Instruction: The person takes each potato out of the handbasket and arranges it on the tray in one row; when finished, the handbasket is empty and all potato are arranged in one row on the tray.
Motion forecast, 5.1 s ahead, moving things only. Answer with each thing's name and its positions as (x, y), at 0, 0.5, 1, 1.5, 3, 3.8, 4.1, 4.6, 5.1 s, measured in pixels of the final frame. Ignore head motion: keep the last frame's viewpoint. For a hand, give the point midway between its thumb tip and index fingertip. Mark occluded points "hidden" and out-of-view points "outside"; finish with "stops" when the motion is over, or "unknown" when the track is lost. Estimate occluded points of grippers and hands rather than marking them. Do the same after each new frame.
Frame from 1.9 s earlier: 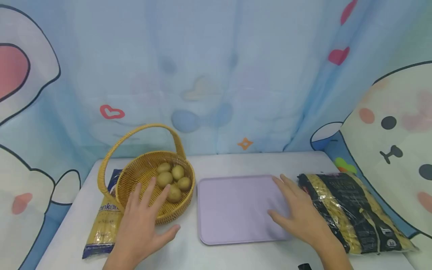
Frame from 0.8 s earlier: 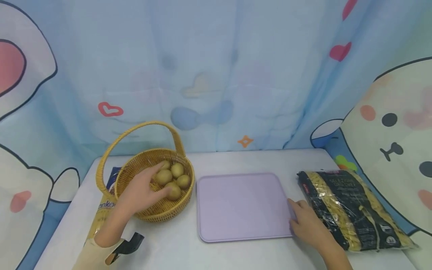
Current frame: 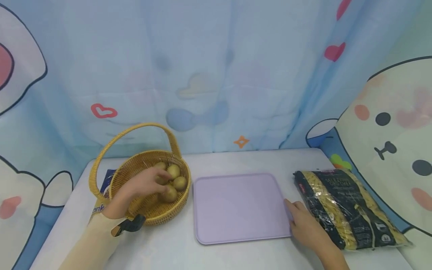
yellow-brown potato: (169, 194) (170, 194) (171, 194) (168, 184) (202, 174) (214, 185) (210, 182) (208, 181) (206, 182)
left hand: (184, 182) (183, 189) (183, 190) (181, 181) (215, 173) (226, 182) (221, 181) (219, 180) (212, 171)

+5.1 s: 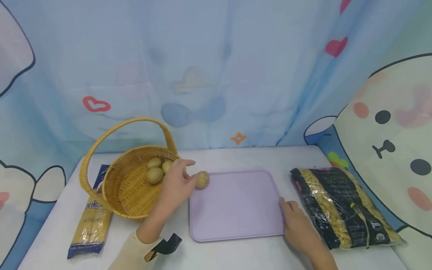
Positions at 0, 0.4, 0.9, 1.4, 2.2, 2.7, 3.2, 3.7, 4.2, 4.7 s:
yellow-brown potato: (155, 175) (155, 175) (155, 175) (155, 175) (155, 177) (153, 174) (163, 165) (185, 161) (209, 166) (222, 171)
left hand: (208, 169) (184, 154) (171, 148) (171, 161) (169, 175) (168, 171) (179, 160) (201, 159) (223, 163) (236, 169)

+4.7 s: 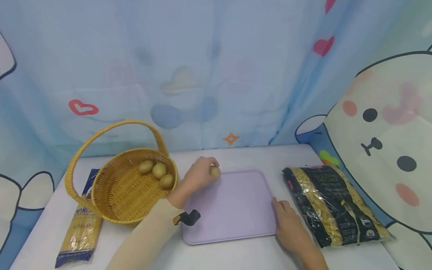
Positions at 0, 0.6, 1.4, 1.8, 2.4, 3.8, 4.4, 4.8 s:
yellow-brown potato: (167, 181) (167, 181) (167, 181) (167, 181) (167, 180) (172, 165) (203, 159) (227, 161)
left hand: (228, 170) (230, 175) (212, 161) (187, 156) (183, 177) (188, 165) (218, 159) (241, 161)

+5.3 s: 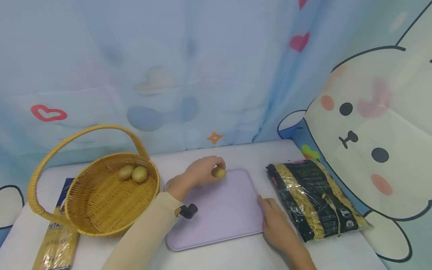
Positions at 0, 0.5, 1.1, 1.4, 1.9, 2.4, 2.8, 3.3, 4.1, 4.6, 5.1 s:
yellow-brown potato: (219, 173) (215, 176) (213, 177) stops
yellow-brown potato: (140, 174) (140, 174) (140, 174) (140, 174) (140, 174) (140, 174) (140, 174) (140, 174) (145, 178) (145, 177) (145, 166)
left hand: (234, 172) (229, 175) (227, 176) (223, 166) (195, 155) (168, 156) (157, 165) (156, 169) (161, 176) (161, 175) (161, 165)

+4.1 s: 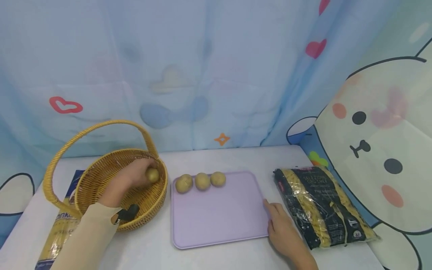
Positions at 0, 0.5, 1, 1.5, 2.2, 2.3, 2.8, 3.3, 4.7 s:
yellow-brown potato: (153, 175) (153, 174) (154, 162) (177, 158) (219, 164) (223, 166) (234, 175) (232, 177) (232, 178)
left hand: (168, 173) (169, 172) (170, 163) (192, 158) (234, 165) (237, 166) (248, 173) (247, 175) (156, 158)

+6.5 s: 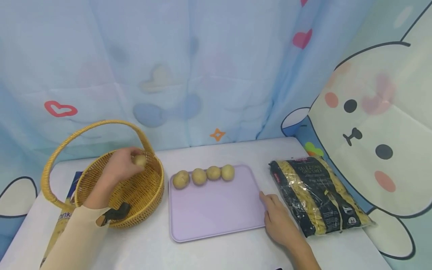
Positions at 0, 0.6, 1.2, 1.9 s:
yellow-brown potato: (139, 160) (158, 157) (190, 157) (234, 164)
left hand: (156, 159) (175, 156) (206, 157) (248, 165)

